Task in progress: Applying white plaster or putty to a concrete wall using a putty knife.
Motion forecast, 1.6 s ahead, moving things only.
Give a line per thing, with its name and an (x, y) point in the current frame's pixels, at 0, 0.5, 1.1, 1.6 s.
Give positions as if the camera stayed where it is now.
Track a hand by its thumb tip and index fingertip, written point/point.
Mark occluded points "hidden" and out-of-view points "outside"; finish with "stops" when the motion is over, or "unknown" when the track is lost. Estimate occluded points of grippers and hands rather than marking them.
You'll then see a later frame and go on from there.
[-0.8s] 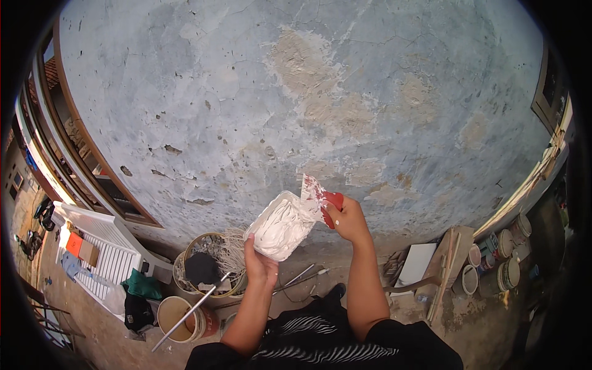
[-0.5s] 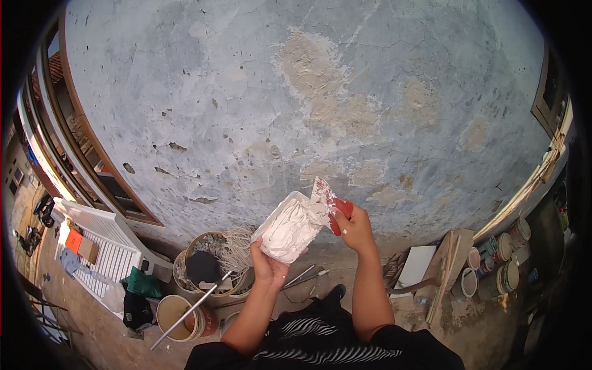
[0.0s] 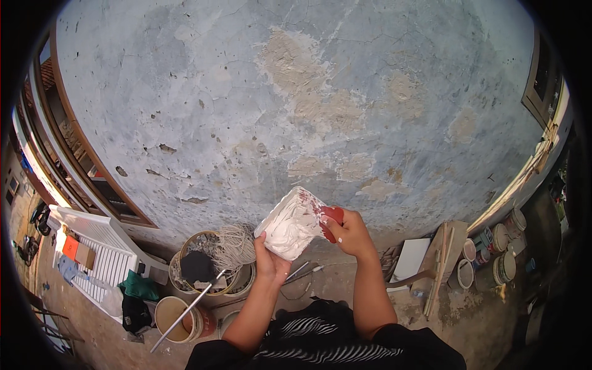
plastic tub of white putty: (291, 224) (356, 231) (374, 249) (376, 248)
red putty knife: (321, 214) (398, 209) (413, 215) (399, 222)
left hand: (263, 231)/(280, 217) (329, 237)/(344, 225) (351, 260)/(359, 243) (356, 255)/(364, 242)
right hand: (326, 219)/(324, 220) (403, 219)/(401, 216) (420, 223)/(417, 220) (410, 228)/(406, 224)

